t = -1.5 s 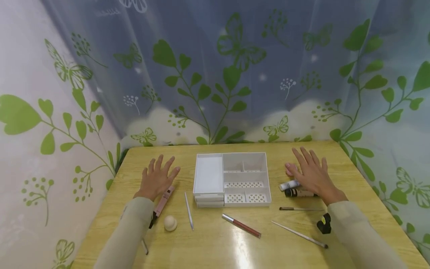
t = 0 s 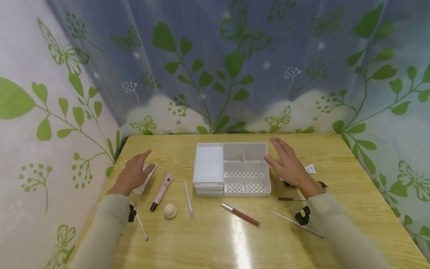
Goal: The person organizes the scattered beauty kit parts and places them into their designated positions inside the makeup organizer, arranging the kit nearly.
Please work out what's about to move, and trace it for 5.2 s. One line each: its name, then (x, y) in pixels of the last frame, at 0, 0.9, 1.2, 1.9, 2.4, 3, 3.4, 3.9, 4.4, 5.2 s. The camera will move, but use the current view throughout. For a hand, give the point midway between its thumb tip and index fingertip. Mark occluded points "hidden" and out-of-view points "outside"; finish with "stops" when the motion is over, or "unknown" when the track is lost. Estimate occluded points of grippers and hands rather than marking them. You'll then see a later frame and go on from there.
white and blue cream tube: (145, 182) (144, 179) (145, 179) (148, 175) (160, 158) (174, 142) (187, 134) (209, 127) (223, 134) (228, 139)
left hand: (156, 156) (150, 167) (149, 168) (153, 167) (163, 152) (176, 136) (189, 128) (209, 125) (222, 130) (226, 135)
right hand: (265, 146) (255, 151) (256, 152) (259, 152) (263, 158) (265, 161) stops

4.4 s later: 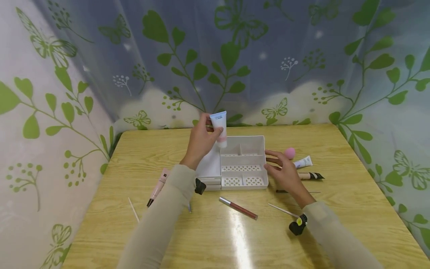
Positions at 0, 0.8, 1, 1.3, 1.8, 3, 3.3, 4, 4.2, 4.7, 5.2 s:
white and blue cream tube: (220, 129) (224, 134) (225, 134) (225, 137) (226, 140) (227, 144) stops
left hand: (218, 124) (223, 130) (224, 130) (224, 132) (225, 135) (225, 141) (225, 140) (210, 136) (202, 136) (183, 141) (174, 157)

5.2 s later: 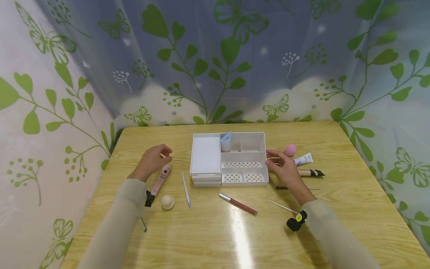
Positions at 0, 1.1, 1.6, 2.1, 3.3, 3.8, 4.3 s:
pink tube with black cap: (159, 183) (159, 180) (164, 165) (170, 150) (197, 134) (216, 133) (229, 135)
left hand: (174, 154) (172, 163) (174, 149) (179, 134) (206, 117) (222, 117) (232, 121)

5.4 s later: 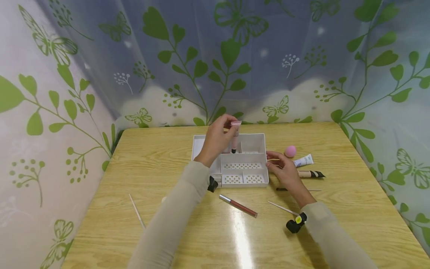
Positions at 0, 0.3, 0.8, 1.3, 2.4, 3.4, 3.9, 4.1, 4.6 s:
pink tube with black cap: (234, 137) (236, 138) (236, 143) stops
left hand: (237, 125) (238, 126) (239, 132) (239, 134) (227, 134) (196, 145) (194, 153) (195, 156) (202, 165)

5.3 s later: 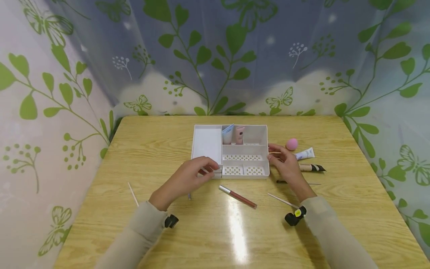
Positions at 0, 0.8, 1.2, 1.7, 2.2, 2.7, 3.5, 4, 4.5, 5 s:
red lip gloss with silver cap: (238, 197) (238, 197) (239, 197) (239, 198) (240, 199) (244, 189) (252, 163) (253, 152) (251, 150) (248, 151)
left hand: (216, 171) (232, 185) (232, 188) (232, 192) (234, 196) (238, 188) (246, 164) (247, 153) (246, 151) (244, 151)

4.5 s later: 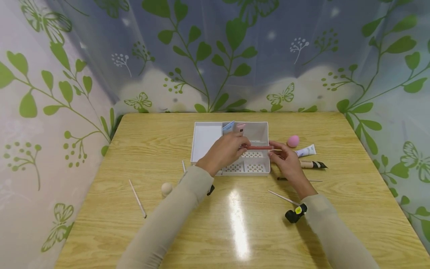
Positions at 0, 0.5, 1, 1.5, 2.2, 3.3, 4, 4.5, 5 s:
red lip gloss with silver cap: (252, 148) (249, 148) (247, 150) (247, 153) (243, 154) stops
left hand: (247, 148) (244, 149) (243, 149) (242, 152) (243, 146) (227, 140) (210, 141) (197, 144) (189, 148)

